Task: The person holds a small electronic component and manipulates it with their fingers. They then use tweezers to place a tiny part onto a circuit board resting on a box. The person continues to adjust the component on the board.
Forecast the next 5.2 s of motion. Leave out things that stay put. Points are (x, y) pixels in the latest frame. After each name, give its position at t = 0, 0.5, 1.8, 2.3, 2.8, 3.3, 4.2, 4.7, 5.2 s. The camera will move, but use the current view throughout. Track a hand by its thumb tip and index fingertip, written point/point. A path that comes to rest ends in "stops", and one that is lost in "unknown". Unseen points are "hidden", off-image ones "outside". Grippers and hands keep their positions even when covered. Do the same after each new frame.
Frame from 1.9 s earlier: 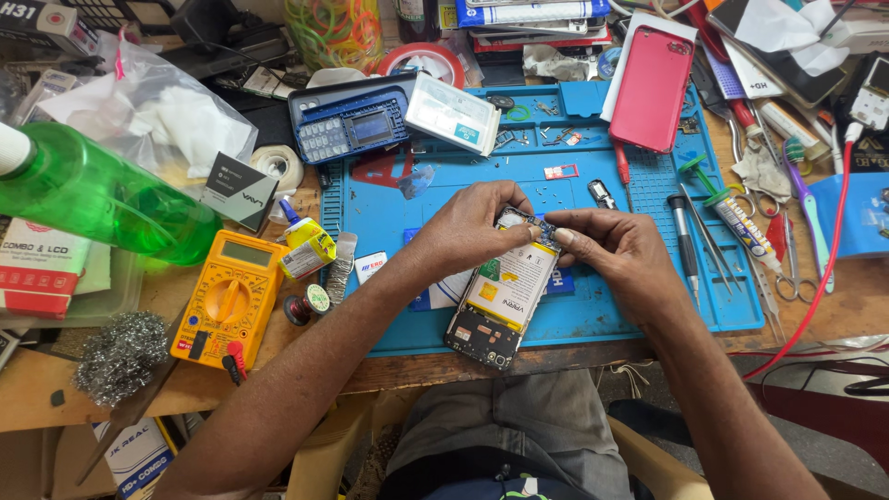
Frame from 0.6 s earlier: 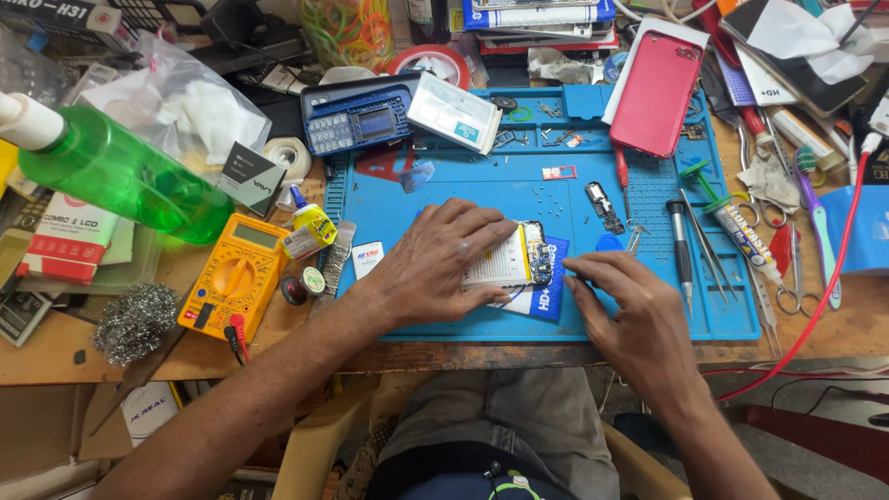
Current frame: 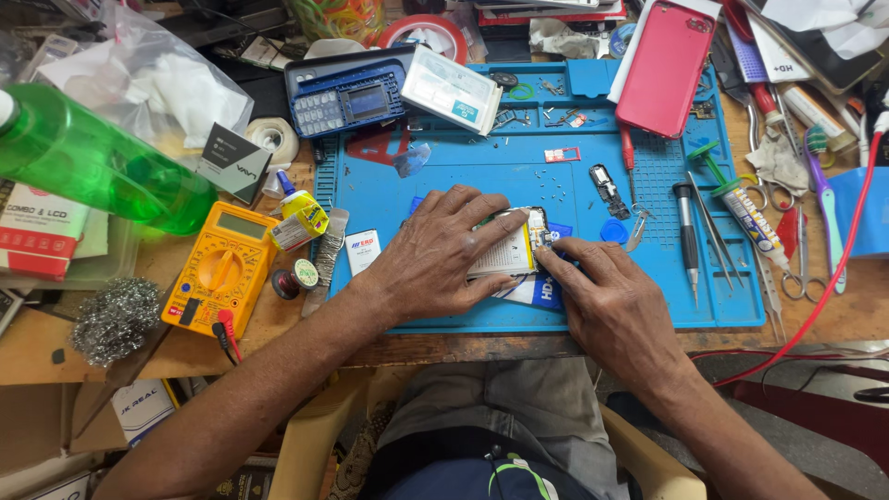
opened smartphone with exposed battery: (483, 246) (483, 242) (496, 235) (509, 257) (493, 251) (490, 250) (503, 238) stops
metal tweezers: (713, 231) (713, 231) (713, 231) (713, 231) (713, 231) (713, 231) (721, 219) (726, 213) (776, 235)
left hand: (507, 289)/(519, 217) (509, 288)/(531, 236) (523, 279)/(530, 235) (520, 243)/(527, 210) (510, 244)/(515, 215) (480, 277)/(505, 230) (507, 284)/(533, 256) (506, 284)/(537, 259) (524, 283)/(544, 257)
right hand: (567, 287)/(543, 248) (571, 283)/(550, 244) (575, 234)/(560, 233) (580, 248)/(571, 251) (688, 239)/(686, 228) (756, 209)/(759, 186) (702, 247)/(732, 181) (754, 241)/(763, 221) (757, 244)/(776, 229)

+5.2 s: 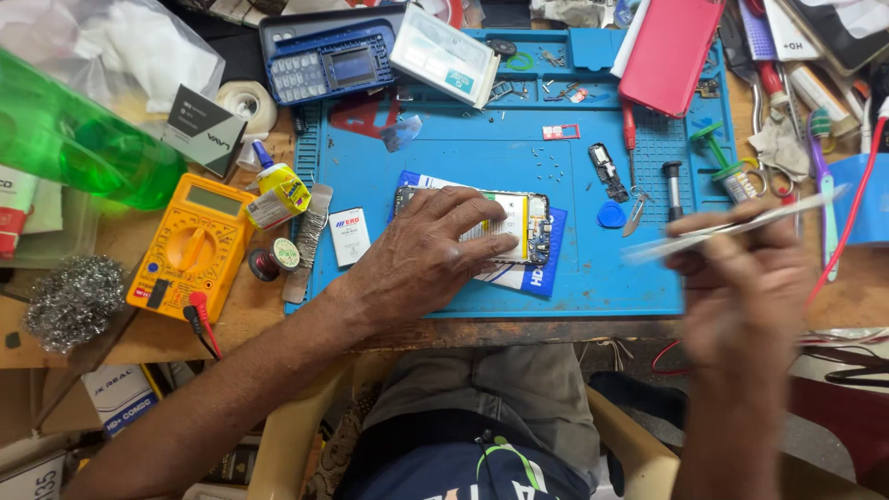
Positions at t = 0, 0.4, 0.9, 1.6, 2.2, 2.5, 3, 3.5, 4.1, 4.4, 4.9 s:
opened smartphone with exposed battery: (475, 225) (478, 219) (483, 215) (484, 210) (490, 215) (492, 216) (497, 222) (499, 226) (504, 230) (510, 232) (507, 223)
metal tweezers: (733, 226) (612, 278) (610, 275) (608, 263) (621, 263) (623, 264) (634, 262) (636, 268) (665, 258) (685, 250) (653, 139)
left hand: (492, 270)/(512, 244) (488, 257)/(515, 236) (491, 255)/(520, 232) (488, 244)/(529, 224) (495, 249)/(542, 227) (499, 251)/(541, 227) (503, 258)/(547, 236) (504, 263)/(549, 243) (511, 270)/(547, 230) (523, 276)/(528, 197) (525, 267)/(535, 193)
right hand: (712, 235)/(730, 221) (578, 272)/(615, 266) (576, 271)/(610, 263) (576, 259)/(609, 251) (590, 259)/(620, 252) (592, 260)/(620, 255) (603, 261)/(637, 252) (604, 267)/(636, 258) (638, 254)/(672, 247) (700, 226)/(695, 214) (637, 142)/(621, 157)

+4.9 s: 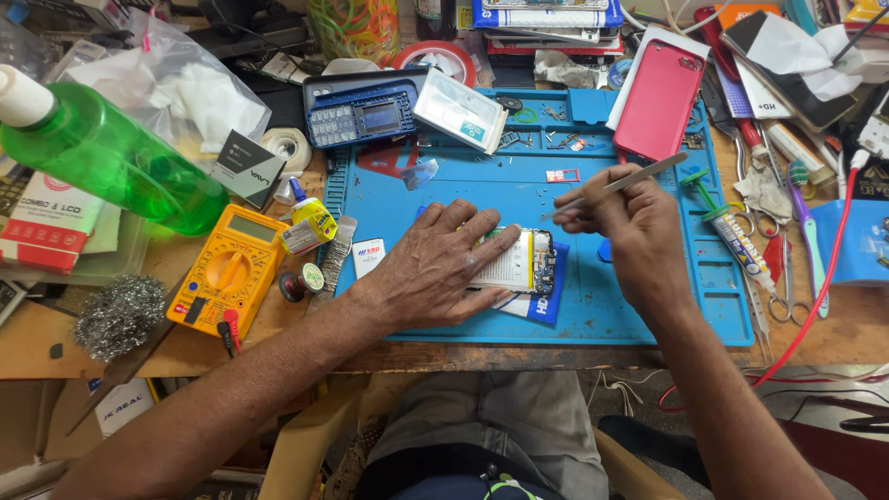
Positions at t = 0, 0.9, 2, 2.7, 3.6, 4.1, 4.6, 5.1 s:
opened smartphone with exposed battery: (486, 257) (490, 239) (490, 241) (494, 235) (503, 232) (554, 211) (519, 250) (514, 248)
metal tweezers: (617, 185) (600, 184) (601, 205) (605, 216) hidden hidden (599, 270) (599, 270)
left hand: (503, 298)/(512, 230) (507, 280)/(516, 213) (510, 281)/(516, 214) (511, 277)/(521, 208) (515, 274)/(532, 202) (567, 251)/(565, 145) (542, 193)/(534, 190) (537, 190)/(530, 191)
right hand: (599, 187)/(587, 200) (560, 203)/(563, 193) (560, 218)/(568, 206) (569, 224)/(574, 216) (628, 250)/(658, 196) (592, 236)/(595, 197) (562, 203)/(552, 178) (550, 202)/(545, 185)

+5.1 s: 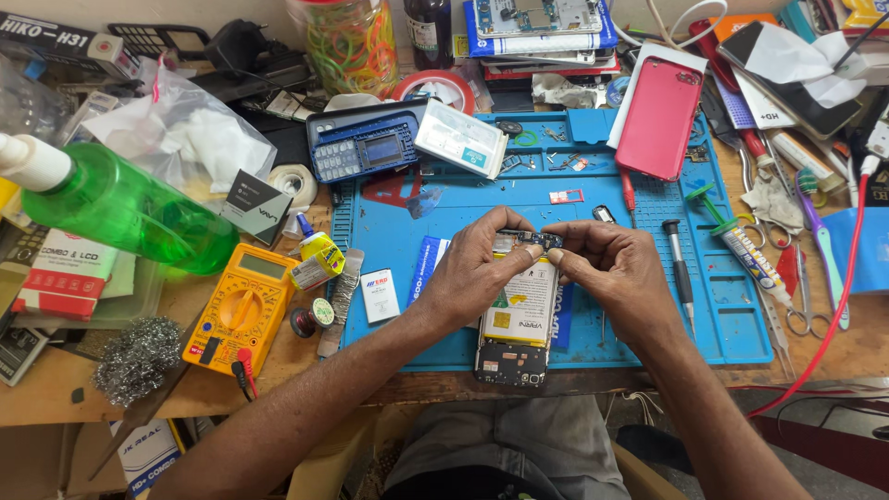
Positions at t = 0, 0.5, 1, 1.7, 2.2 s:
opened smartphone with exposed battery: (518, 307) (520, 309) (520, 311) (521, 313) (580, 303)
left hand: (538, 249)/(531, 246) (541, 258)/(530, 247) (539, 258)/(532, 250) (540, 253)/(535, 250) (590, 266)/(580, 248)
right hand: (553, 258)/(547, 238) (553, 261)/(547, 240) (554, 262)/(548, 241) (558, 263)/(551, 245) (633, 270)/(638, 245)

